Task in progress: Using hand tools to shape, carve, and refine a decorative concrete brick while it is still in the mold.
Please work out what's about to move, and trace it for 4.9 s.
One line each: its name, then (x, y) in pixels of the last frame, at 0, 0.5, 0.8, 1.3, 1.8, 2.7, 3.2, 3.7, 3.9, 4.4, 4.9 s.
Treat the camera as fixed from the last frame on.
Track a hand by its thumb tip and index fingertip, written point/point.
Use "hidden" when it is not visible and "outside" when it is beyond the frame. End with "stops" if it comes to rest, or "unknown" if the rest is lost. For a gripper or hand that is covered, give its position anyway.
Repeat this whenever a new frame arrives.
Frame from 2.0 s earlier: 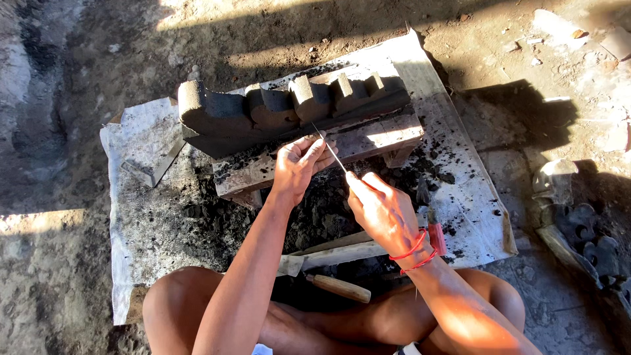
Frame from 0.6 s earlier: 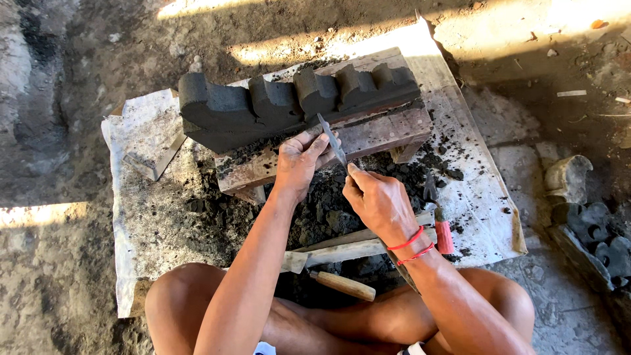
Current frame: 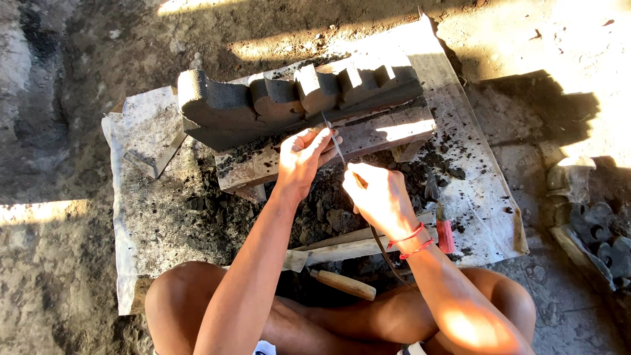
long thin double-ended metal carving knife: (355, 184) (355, 187) (355, 186) (402, 243) (486, 230) (377, 184) (369, 171) stops
left hand: (330, 131)/(331, 126) (330, 129)/(331, 125) (331, 127)/(330, 124) (336, 165)/(336, 147) (411, 284)/(409, 290) (330, 144)/(333, 133) (326, 142)/(327, 128) (329, 140)/(328, 126) (329, 140)/(329, 127) (330, 139)/(330, 128) (333, 134)/(333, 127)
right hand: (351, 171)/(345, 182) (350, 172)/(342, 187) (350, 171)/(342, 186) (388, 215)/(382, 200) (500, 236)/(475, 199) (381, 196)/(365, 178) (375, 180)/(361, 168) (371, 176)/(359, 165) (364, 177)/(353, 164) (368, 175)/(354, 158) (362, 173)/(351, 158)

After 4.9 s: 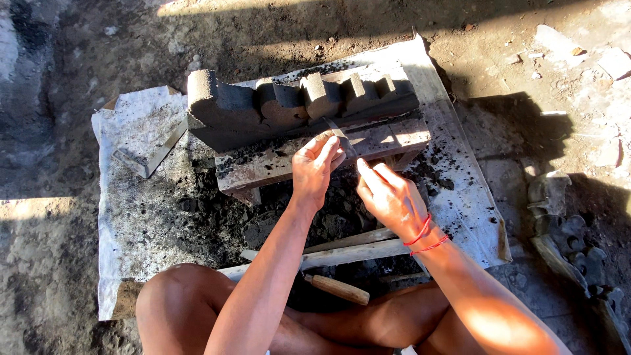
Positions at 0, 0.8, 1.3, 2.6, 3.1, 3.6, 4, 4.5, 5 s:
long thin double-ended metal carving knife: (367, 174) (363, 184) (359, 189) (484, 213) (394, 198) (389, 191) (389, 187) (411, 224) (413, 230)
left hand: (336, 140)/(335, 133) (344, 136)/(341, 132) (345, 137)/(342, 136) (392, 220)/(397, 213) (348, 140)/(351, 139) (346, 138)/(344, 136) (346, 134)/(344, 134) (349, 153)/(352, 158) (349, 197)/(348, 206)
right hand: (364, 177)/(355, 162) (358, 180)/(355, 164) (354, 180)/(353, 168) (450, 220)/(433, 219) (394, 197)/(388, 177) (383, 185)/(372, 178) (379, 179)/(371, 172) (404, 226)/(394, 205) (388, 228)/(389, 227)

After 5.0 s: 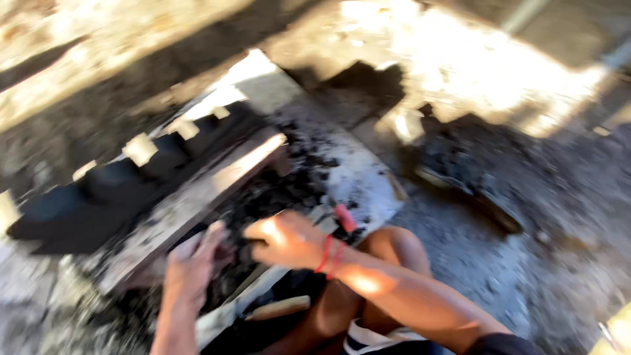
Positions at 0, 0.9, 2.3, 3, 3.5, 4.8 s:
long thin double-ended metal carving knife: (289, 228) (291, 238) (262, 191) (258, 190) (259, 193) (348, 208)
left hand: (227, 228)/(234, 236) (196, 196)/(213, 196) (217, 160)/(218, 155) (218, 163)/(214, 153) (218, 160)/(217, 153) (274, 215)/(279, 204)
right hand: (265, 239)/(266, 238) (288, 251)/(275, 238) (257, 197)/(244, 187) (250, 195)/(243, 184) (247, 191)/(243, 186) (305, 200)/(299, 210)

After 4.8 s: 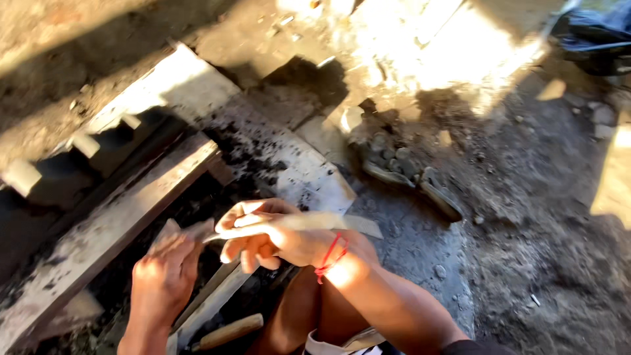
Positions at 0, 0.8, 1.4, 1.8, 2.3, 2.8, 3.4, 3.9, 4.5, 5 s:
long thin double-ended metal carving knife: (281, 226) (242, 255) (222, 208) (206, 191) (193, 184) (192, 185) (190, 184) (190, 186) (193, 198) (191, 202)
left hand: (201, 239)/(207, 226) (116, 215)/(147, 203) (106, 194)/(125, 182) (124, 180)/(129, 172) (126, 180)/(125, 172) (125, 179)/(124, 171) (130, 177)/(129, 169) (135, 170)/(134, 163) (139, 165)/(140, 163) (133, 167)/(137, 169)
right hand: (230, 223)/(225, 234) (229, 263)/(217, 261) (216, 214)/(211, 206) (202, 199)/(186, 191) (202, 194)/(182, 191) (196, 195)/(180, 190) (188, 194)/(173, 188) (186, 192)/(168, 187) (179, 200)/(177, 197) (177, 199)/(180, 197)

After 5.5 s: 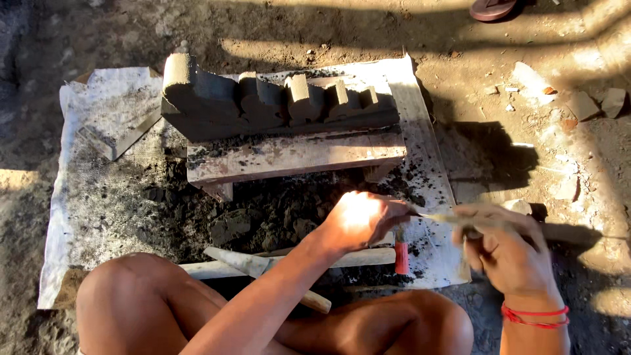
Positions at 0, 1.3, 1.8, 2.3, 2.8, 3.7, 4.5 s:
long thin double-ended metal carving knife: (468, 222) (421, 164) (418, 164) (430, 180) (332, 225) (167, 213) (169, 203)
left hand: (410, 216)/(413, 217) (371, 140)/(364, 133) (372, 140)/(365, 134) (373, 215)/(369, 218) (298, 225)/(296, 220) (141, 167)/(160, 176) (146, 166)/(163, 175)
right hand: (464, 223)/(447, 220) (414, 160)/(403, 153) (412, 164)/(402, 156) (425, 180)/(418, 175) (327, 229)/(323, 220) (163, 208)/(159, 183) (167, 203)/(166, 182)

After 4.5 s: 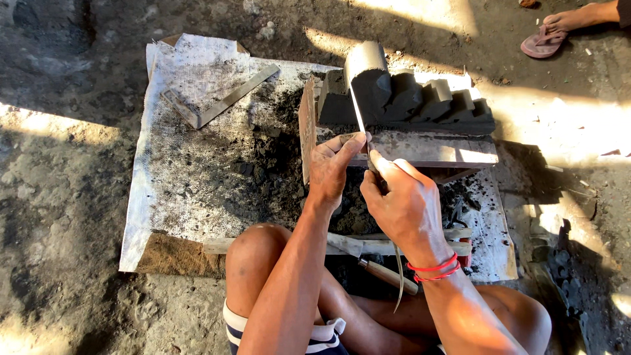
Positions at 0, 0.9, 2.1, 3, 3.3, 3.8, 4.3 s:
long thin double-ended metal carving knife: (377, 173) (376, 173) (384, 174) (390, 171) stops
left hand: (367, 136)/(369, 147) (370, 140)/(372, 153) (377, 141)/(379, 153) (381, 141)/(385, 153) stops
right hand: (374, 172)/(375, 153) (375, 173)/(373, 156) (378, 174)/(375, 157) (384, 172)/(382, 163) (388, 169)/(384, 161) (390, 171)/(386, 163) (392, 169)/(386, 157)

